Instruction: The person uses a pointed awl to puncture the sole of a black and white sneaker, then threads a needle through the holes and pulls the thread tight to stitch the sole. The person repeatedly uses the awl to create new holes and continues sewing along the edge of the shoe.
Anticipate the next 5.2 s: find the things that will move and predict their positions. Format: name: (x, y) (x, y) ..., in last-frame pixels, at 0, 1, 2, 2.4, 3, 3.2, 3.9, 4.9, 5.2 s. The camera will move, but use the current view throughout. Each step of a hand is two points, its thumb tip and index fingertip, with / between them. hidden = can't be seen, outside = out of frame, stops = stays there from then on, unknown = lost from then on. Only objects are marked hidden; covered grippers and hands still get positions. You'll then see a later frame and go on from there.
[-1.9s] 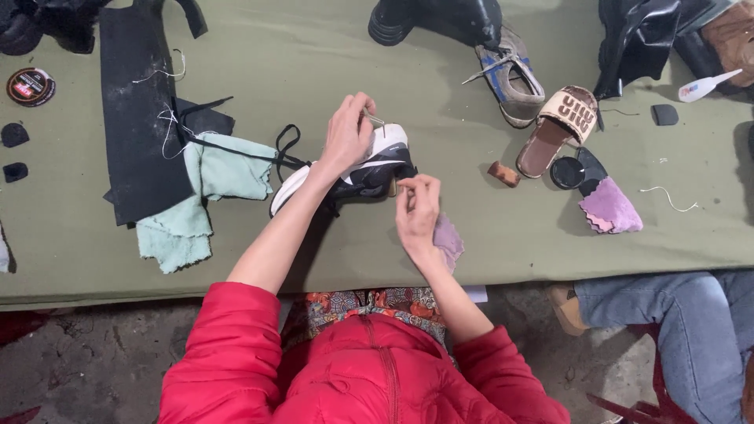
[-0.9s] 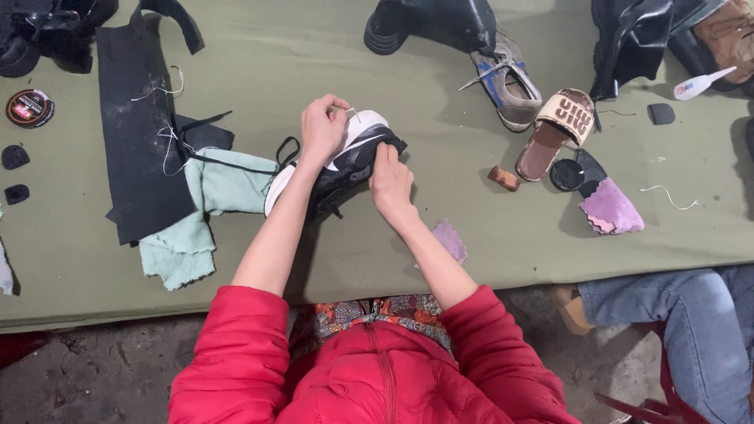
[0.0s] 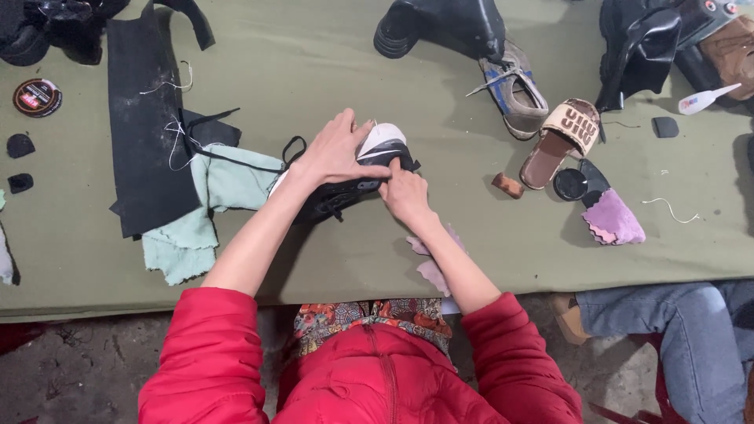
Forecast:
black and white sneaker: (344, 173) (338, 170) (336, 172) (337, 173) (336, 173) (325, 173) (345, 177) stops
wooden-handled awl: hidden (380, 165) (386, 167) (387, 171) (388, 181) (384, 207) (427, 173) (444, 174) (444, 174)
white stitching thread: (375, 124) (371, 123) hidden hidden hidden hidden hidden (375, 164) (376, 162)
left hand: (389, 176)/(371, 128) (373, 152)/(364, 122) (370, 154)/(366, 132) (371, 155)/(369, 135) (371, 155)/(370, 138) (329, 141)/(324, 140) (357, 147)/(354, 125) (363, 158)/(357, 126) (362, 155)/(351, 125)
right hand: (385, 185)/(395, 169) (380, 170)/(386, 155) (382, 182)/(395, 166) (386, 180)/(379, 182) (390, 186)/(381, 196) (385, 225)/(391, 229) (427, 183)/(439, 160) (385, 162)/(385, 163) (376, 150)/(380, 145)

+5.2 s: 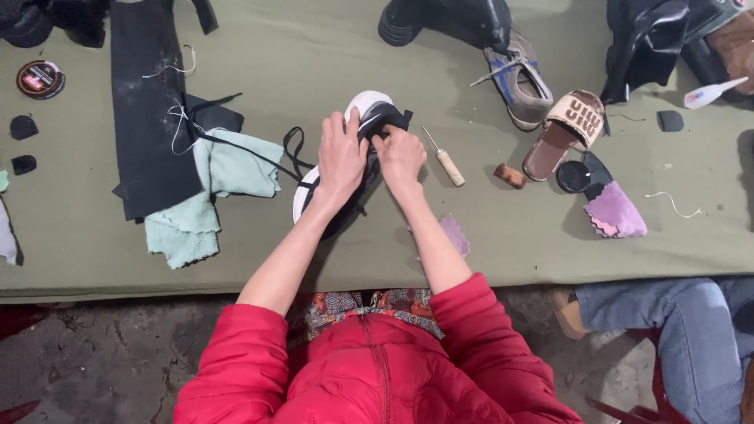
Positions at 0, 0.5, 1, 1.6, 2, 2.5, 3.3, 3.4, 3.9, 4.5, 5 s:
black and white sneaker: (350, 164) (353, 163) (354, 166) (343, 149) (338, 152) (345, 161) (348, 161) (349, 159) (345, 156) (339, 155) (338, 156)
white stitching thread: (379, 149) (381, 146) (383, 144) (389, 139) (394, 160) (382, 146) (361, 125) (363, 126) (361, 111) (352, 108) (349, 109)
left hand: (365, 141)/(355, 110) (372, 136)/(368, 114) (378, 141)/(375, 120) (370, 127)/(374, 100) (364, 136)/(366, 110) (363, 139)/(370, 119) (357, 135)/(360, 130) (356, 139)/(360, 135) (342, 107)/(343, 106) (327, 102)/(324, 109) (319, 104)/(321, 105)
right hand: (379, 137)/(383, 132) (379, 140)/(386, 139) (390, 142)/(393, 140) (394, 152)/(389, 149) (436, 192)/(438, 194) (390, 162)/(390, 127) (396, 157)/(395, 117) (396, 157)/(396, 116) (400, 145)/(387, 119) stops

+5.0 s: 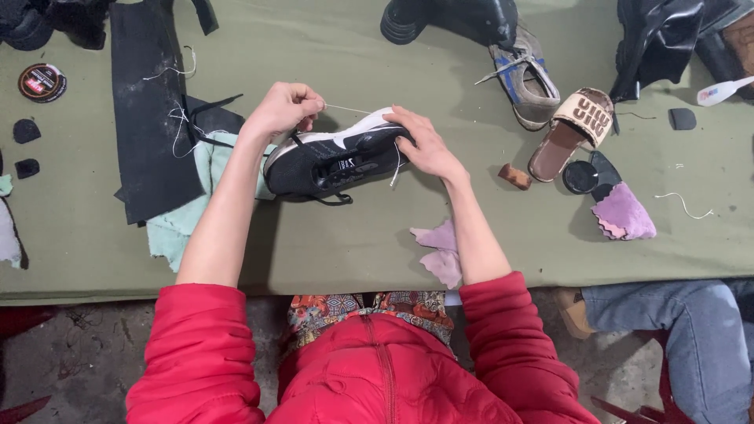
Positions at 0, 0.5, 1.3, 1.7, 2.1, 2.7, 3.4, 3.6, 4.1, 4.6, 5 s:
wooden-handled awl: (451, 163) (451, 163) (451, 163) (450, 163) (450, 164) (416, 166) (382, 134) (381, 133) stops
white stitching thread: (350, 110) (347, 111) (398, 175) (398, 175) (398, 175) (398, 175) hidden hidden hidden hidden hidden
left hand: (319, 105)/(321, 105) (315, 108)/(322, 104) (319, 139)/(314, 125) (386, 163)/(377, 126) (376, 153)/(371, 123) (356, 128)/(346, 122) (357, 121)/(350, 118) stops
right hand: (399, 143)/(385, 118) (396, 146)/(383, 118) (398, 151)/(387, 117) (412, 159)/(416, 124) (452, 173)/(458, 166) (417, 176)/(414, 151) (388, 145)/(388, 135) (386, 144)/(385, 134) (384, 137)/(382, 129) (384, 143)/(379, 130) (382, 144)/(379, 131)

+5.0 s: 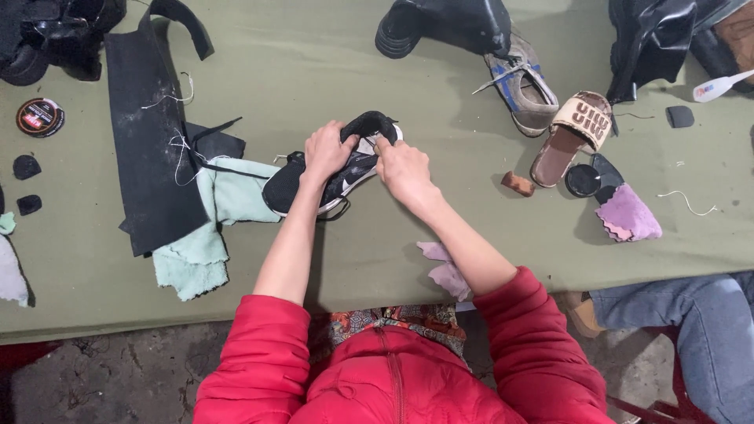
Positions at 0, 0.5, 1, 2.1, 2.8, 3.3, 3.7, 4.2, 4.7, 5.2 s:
black and white sneaker: (330, 167) (331, 167) (331, 167) (331, 168) (332, 168) (331, 167) (335, 168) (361, 198) (360, 212) (356, 205)
wooden-handled awl: (376, 147) (376, 146) (375, 145) (378, 142) (375, 146) (374, 145) (385, 172) (396, 203) (394, 208) (392, 213)
left hand: (355, 138)/(347, 136) (355, 137)/(348, 136) (355, 138)/(348, 134) (355, 141)/(348, 138) (355, 142)/(348, 140) (356, 140)/(350, 137) (359, 142)/(351, 137) (393, 191)/(388, 174) (395, 212)/(389, 195) (391, 197)/(383, 180)
right hand: (383, 160)/(378, 147) (383, 161)/(379, 144) (381, 159)/(379, 147) (379, 150)/(383, 145) (378, 152)/(380, 148) (376, 149)/(379, 145) (369, 151)/(372, 143) (397, 208)/(409, 191) (401, 221)/(394, 203) (396, 215)/(395, 207)

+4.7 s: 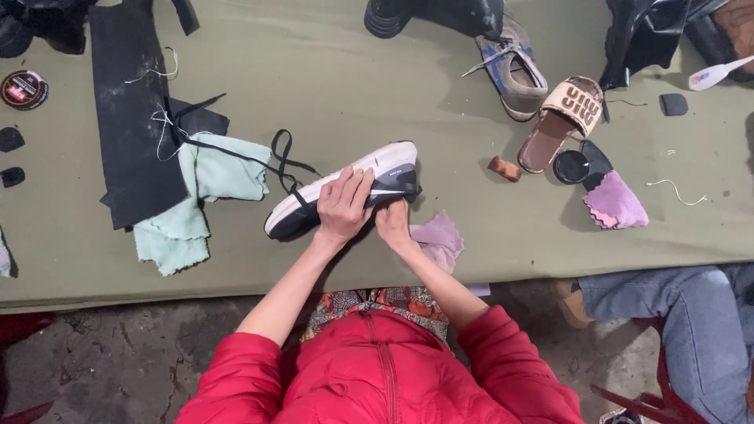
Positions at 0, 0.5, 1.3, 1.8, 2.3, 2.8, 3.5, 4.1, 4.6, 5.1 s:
black and white sneaker: (342, 191) (336, 183) (336, 154) (336, 150) stops
wooden-handled awl: (381, 191) (379, 196) (382, 176) (382, 171) stops
left hand: (376, 192)/(371, 174) (372, 176)/(364, 158) (374, 141)/(366, 131) (368, 125)/(363, 126) (370, 113)/(365, 113) (368, 109)/(368, 108) (365, 113)/(366, 110) (365, 102)/(367, 98) (376, 99)/(378, 93) (380, 111)/(383, 103)
right hand: (388, 204)/(381, 186) (383, 199)/(382, 191) (381, 180)/(389, 156) (381, 175)/(392, 151) (384, 167)/(391, 143) (379, 168)/(391, 141) stops

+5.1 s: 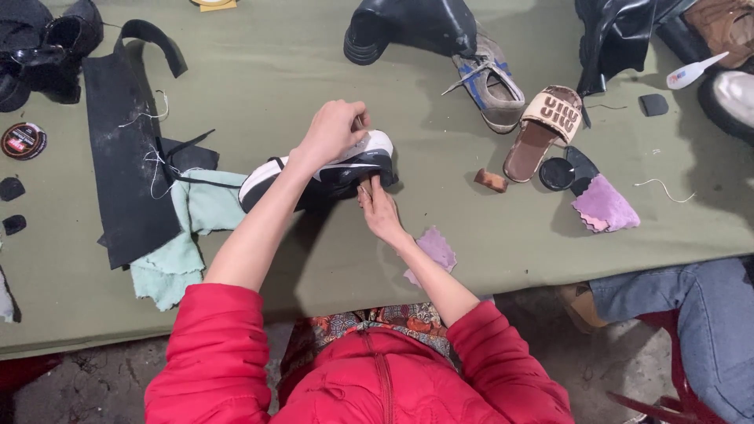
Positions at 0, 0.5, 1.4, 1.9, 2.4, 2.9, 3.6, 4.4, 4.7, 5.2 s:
wooden-handled awl: (366, 187) (367, 187) (366, 185) (367, 185) (365, 184) (365, 184) (366, 182) (362, 169) stops
white stitching thread: (363, 130) (352, 135) (334, 137) (352, 136) (354, 134) (351, 135) hidden hidden hidden hidden
left hand: (362, 135)/(364, 127) (343, 136)/(341, 134) (313, 144)/(317, 133) (356, 147)/(353, 133) (354, 139)/(354, 134) (349, 140)/(347, 135) (347, 146)/(347, 145) (346, 164)/(347, 137) (343, 155)/(346, 135) (347, 162)/(344, 133)
right hand: (365, 192)/(374, 165) (366, 191)/(376, 165) (364, 190)/(376, 166) (364, 189)/(376, 165) (364, 190)/(375, 165) (364, 192)/(375, 166) (364, 187)/(374, 164) (361, 174)/(358, 160) stops

